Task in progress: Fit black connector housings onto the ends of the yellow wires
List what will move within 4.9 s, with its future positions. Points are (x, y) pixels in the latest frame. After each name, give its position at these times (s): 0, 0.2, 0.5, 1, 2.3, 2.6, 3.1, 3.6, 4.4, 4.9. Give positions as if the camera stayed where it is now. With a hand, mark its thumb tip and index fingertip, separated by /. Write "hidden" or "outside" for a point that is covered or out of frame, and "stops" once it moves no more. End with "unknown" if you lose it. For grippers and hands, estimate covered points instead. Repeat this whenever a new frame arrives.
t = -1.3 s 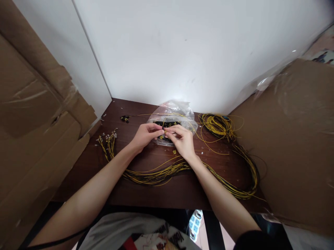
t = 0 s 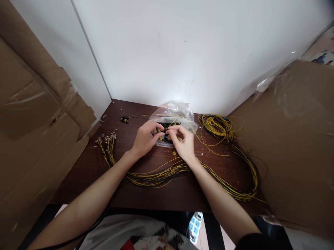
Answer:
single yellow wire: (178, 120) (179, 122) (179, 122) (180, 123) (189, 148) (189, 149) (189, 149) (189, 150) stops
right hand: (170, 131)/(168, 130) (166, 133)/(166, 129) (167, 133)/(166, 132) (168, 132)/(167, 129) (172, 135)/(169, 135) (173, 135)/(168, 135) (167, 138)/(166, 137) (172, 133)/(168, 132) (175, 134)/(170, 133) (174, 135)/(171, 135)

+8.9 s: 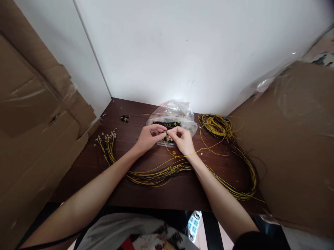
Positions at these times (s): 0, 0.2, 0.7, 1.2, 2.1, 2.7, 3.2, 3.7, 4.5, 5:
single yellow wire: (189, 153) (189, 154) (189, 154) (188, 155) (188, 155) (188, 155) (189, 155) (195, 149) stops
right hand: (167, 131)/(168, 135) (167, 131)/(168, 135) (168, 131)/(167, 134) (167, 132)/(166, 132) (167, 131)/(168, 133) (168, 131)/(168, 134) (172, 130)/(171, 133) (170, 136)/(168, 136) (175, 133)/(173, 131) (176, 134)/(173, 131)

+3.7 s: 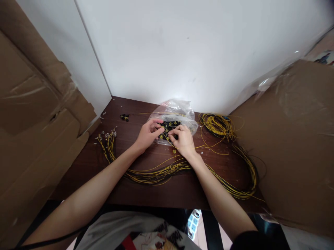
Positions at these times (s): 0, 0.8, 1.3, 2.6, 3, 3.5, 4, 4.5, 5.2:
single yellow wire: (195, 148) (198, 147) (198, 148) (195, 155) (194, 157) (189, 157) (189, 155) (189, 155) (189, 152)
left hand: (166, 129)/(164, 123) (166, 129)/(164, 124) (166, 130)/(164, 125) (169, 131)/(168, 126) (168, 130)/(168, 125) (169, 131)/(168, 129) stops
right hand: (170, 135)/(168, 135) (176, 132)/(173, 130) (176, 133)/(174, 130) (169, 132)/(167, 130) (170, 131)/(167, 130) (171, 128)/(171, 127) (171, 129)/(169, 128) (169, 131)/(170, 130) (167, 133)/(170, 131)

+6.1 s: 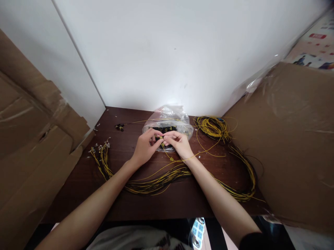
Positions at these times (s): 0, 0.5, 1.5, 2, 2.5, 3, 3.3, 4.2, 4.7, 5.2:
single yellow wire: (187, 158) (188, 163) (187, 163) (188, 165) (188, 165) (188, 163) (188, 161) stops

